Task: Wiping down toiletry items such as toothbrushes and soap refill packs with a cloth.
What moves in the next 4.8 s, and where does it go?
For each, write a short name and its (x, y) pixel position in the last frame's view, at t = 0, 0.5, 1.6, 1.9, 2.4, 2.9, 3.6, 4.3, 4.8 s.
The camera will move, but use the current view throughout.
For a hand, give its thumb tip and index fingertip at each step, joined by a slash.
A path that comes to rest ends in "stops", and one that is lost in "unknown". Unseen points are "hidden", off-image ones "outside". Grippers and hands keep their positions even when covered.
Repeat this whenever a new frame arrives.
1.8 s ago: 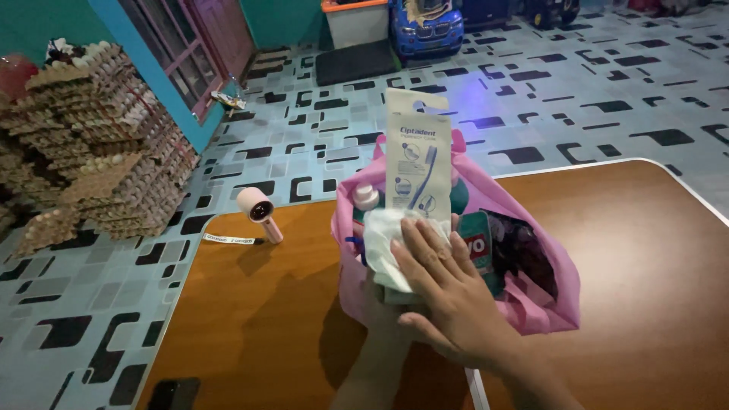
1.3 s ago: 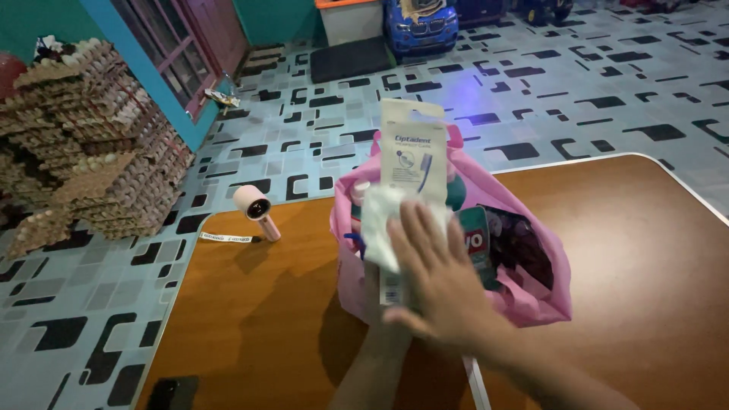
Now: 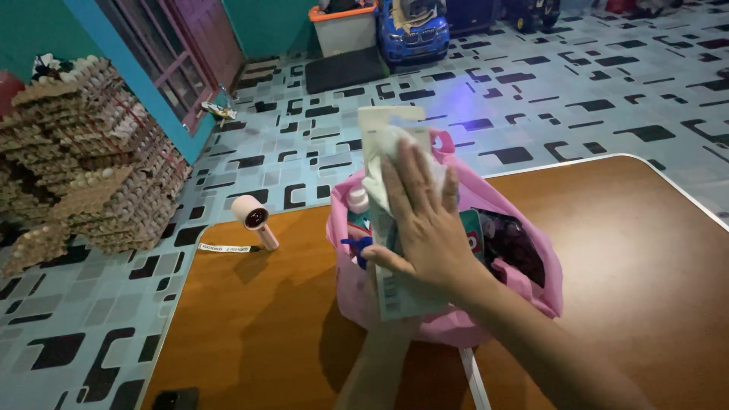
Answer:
blue toothbrush three-pack: (401, 214) (397, 203) (409, 216) (389, 203) (386, 190) (359, 201) (384, 204) (369, 202) (398, 201)
white wiping cloth: (390, 169) (376, 240) (396, 158) (391, 214) (462, 256) (459, 234) (423, 215) (394, 207) (386, 235)
left hand: (350, 246)/(365, 211) (384, 225)/(385, 183) (373, 244)/(353, 198) (362, 247)/(352, 210) (393, 252)/(356, 209) (391, 253)/(377, 221) (404, 257)/(394, 222) (395, 255)/(369, 216) (399, 272)/(388, 235)
right hand: (362, 257)/(391, 162) (365, 336)/(368, 238) (373, 239)/(394, 156) (373, 290)/(391, 202) (450, 284)/(441, 240) (462, 256)/(454, 230) (435, 255)/(425, 200) (412, 233)/(394, 188) (383, 260)/(361, 232)

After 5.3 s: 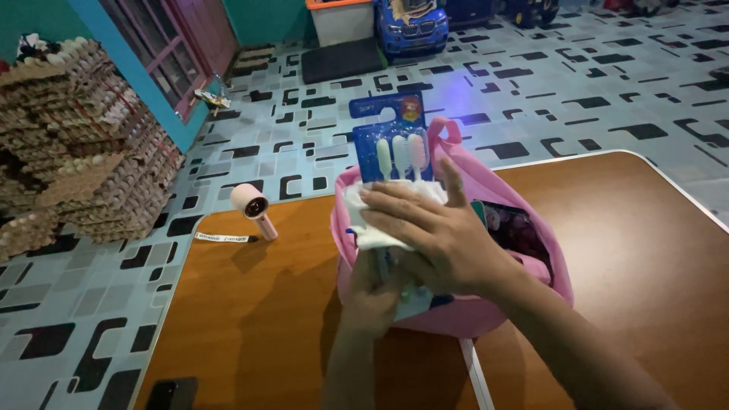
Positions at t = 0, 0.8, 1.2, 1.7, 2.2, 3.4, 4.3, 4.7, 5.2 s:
blue toothbrush three-pack: (396, 199) (362, 194) (357, 188) (373, 188) (345, 194) (334, 208) (336, 204) (339, 206) (380, 203)
white wiping cloth: (385, 214) (384, 260) (376, 248) (383, 229) (394, 288) (421, 287) (429, 269) (426, 286) (472, 238)
left hand: (403, 270)/(390, 230) (332, 238)/(344, 201) (318, 248)/(370, 210) (333, 253)/(360, 213) (298, 251)/(345, 205) (324, 243)/(355, 199) (332, 244)/(362, 197) (334, 244)/(364, 200) (361, 239)/(362, 201)
right hand: (389, 250)/(363, 220) (388, 302)/(372, 258) (379, 284)/(366, 245) (375, 264)/(369, 223) (400, 310)/(378, 283) (423, 309)/(408, 279) (436, 290)/(422, 258) (427, 301)/(412, 276) (471, 269)/(471, 236)

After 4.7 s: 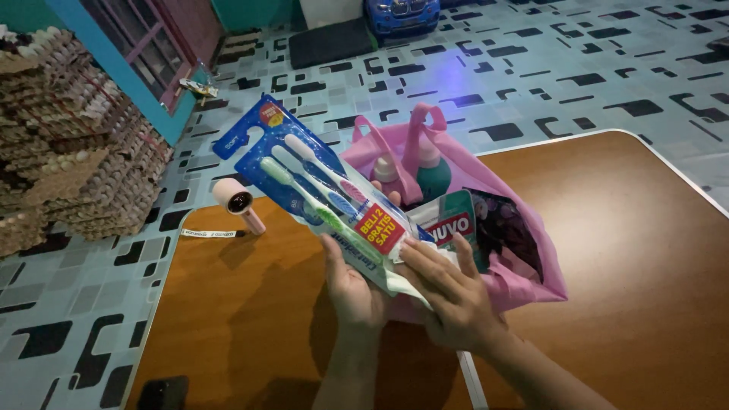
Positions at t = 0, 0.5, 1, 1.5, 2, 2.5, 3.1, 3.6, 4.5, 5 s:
blue toothbrush three-pack: (322, 196) (359, 197) (356, 198) (360, 200) (371, 203) (372, 205) (311, 231) (287, 253) (282, 240) (294, 219)
white wiping cloth: (415, 276) (460, 226) (388, 232) (389, 230) (383, 223) (386, 209) (421, 205) (380, 181) (372, 221) (372, 255)
left hand: (318, 235)/(349, 188) (345, 230)/(347, 190) (351, 236)/(393, 211) (359, 239)/(383, 210) (352, 238)/(352, 204) (326, 247)/(384, 209) (354, 241)/(374, 201) (400, 253)/(395, 218) (360, 251)/(373, 207) (322, 237)/(374, 209)
right hand: (416, 291)/(400, 266) (459, 259)/(459, 223) (390, 275)/(372, 235) (405, 257)/(381, 227) (396, 246)/(367, 224) (399, 253)/(367, 222) (437, 242)/(407, 222) (401, 208)/(366, 189) (407, 254)/(368, 232) (392, 295)/(359, 270)

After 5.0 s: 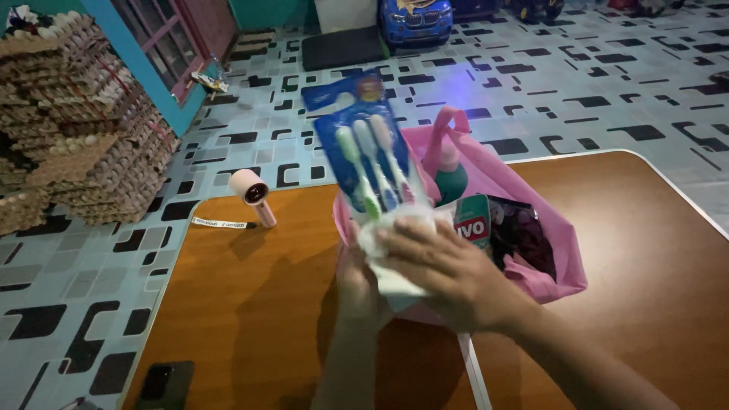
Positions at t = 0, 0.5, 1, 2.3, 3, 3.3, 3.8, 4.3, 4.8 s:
blue toothbrush three-pack: (374, 184) (360, 182) (550, 135) (522, 214) (567, 232) stops
white wiping cloth: (393, 248) (414, 252) (582, 188) (544, 247) hidden hidden hidden hidden (484, 184)
pink tote bag of toiletries: (458, 223) (458, 223) (458, 223) (458, 223) (443, 219) (434, 220) (408, 218) (399, 214) (408, 210)
left hand: (344, 230)/(395, 206) (346, 231)/(374, 201) (462, 182)/(474, 173) (398, 258)/(384, 229) (332, 247)/(347, 240) (326, 262)/(334, 259) (355, 286)/(323, 265) (298, 273)/(294, 266) (425, 281)/(411, 246)
right hand: (409, 289)/(381, 261) (421, 291)/(405, 252) (557, 223)/(547, 194) (546, 237)/(543, 233) (491, 211)/(485, 204) (514, 232)/(504, 224) (502, 189)/(490, 182) (490, 172)/(477, 167) (483, 198)/(477, 181)

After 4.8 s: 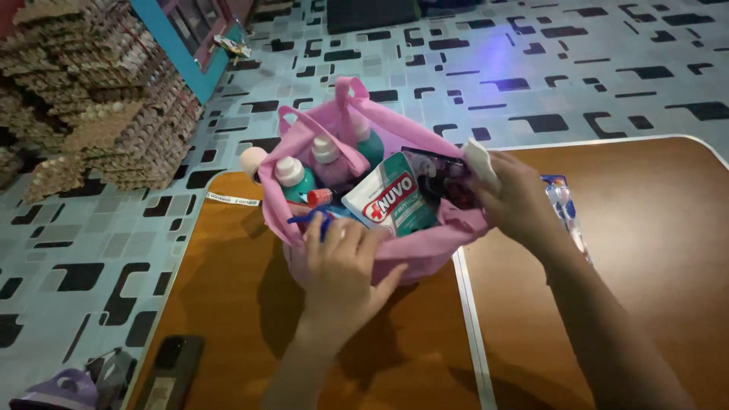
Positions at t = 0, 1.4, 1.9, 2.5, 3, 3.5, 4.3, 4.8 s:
blue toothbrush three-pack: (565, 214) (552, 223) (506, 202) (507, 186) stops
white wiping cloth: (480, 163) (562, 194) (503, 201) (466, 186) (454, 214) (480, 198) (491, 199) (499, 199)
pink tote bag of toiletries: (371, 191) (334, 188) stops
red Nuvo soap refill pouch: (393, 243) (393, 243) (393, 243) (394, 247) (386, 234) (417, 185) (433, 192) (439, 187)
left hand: (396, 267)/(382, 229) (398, 308)/(391, 290) (426, 277)/(422, 260) (385, 257)/(382, 232) (362, 214)/(362, 204) (372, 144)/(386, 140) (380, 168)/(381, 140) (432, 223)/(420, 194)
right hand: (477, 178)/(473, 159) (557, 203)/(555, 192) (504, 207)/(499, 194) (485, 194)/(474, 176) (464, 225)/(453, 222) (470, 191)/(459, 182) (468, 195)/(451, 189) (474, 192)/(458, 184)

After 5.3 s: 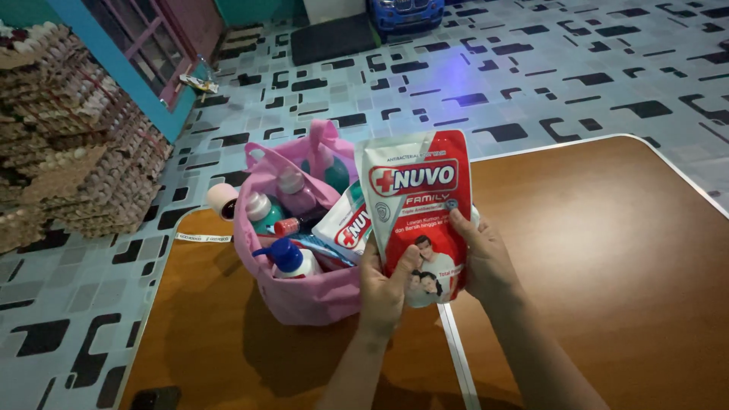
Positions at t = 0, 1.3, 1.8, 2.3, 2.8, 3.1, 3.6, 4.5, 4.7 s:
white wiping cloth: (474, 218) (440, 246) (507, 205) (497, 206) (488, 207) (485, 211) (484, 212) (447, 248) (427, 258)
red Nuvo soap refill pouch: (416, 219) (405, 230) (421, 228) (409, 228) (427, 217) (427, 218) (425, 218) (410, 237) (422, 225)
left hand: (414, 248)/(401, 223) (435, 289)/(390, 228) (410, 270)/(408, 223) (375, 265)/(403, 252) (424, 258)/(416, 228) (433, 259)/(420, 235) (430, 257)/(420, 237) (425, 268)/(403, 226) (387, 258)/(423, 236)
right hand: (457, 211)/(438, 207) (445, 275)/(438, 248) (533, 200)/(498, 179) (473, 216)/(440, 216) (467, 213)/(451, 211) (465, 214)/(451, 207) (466, 213)/(451, 210) (440, 270)/(438, 252) (450, 277)/(436, 262)

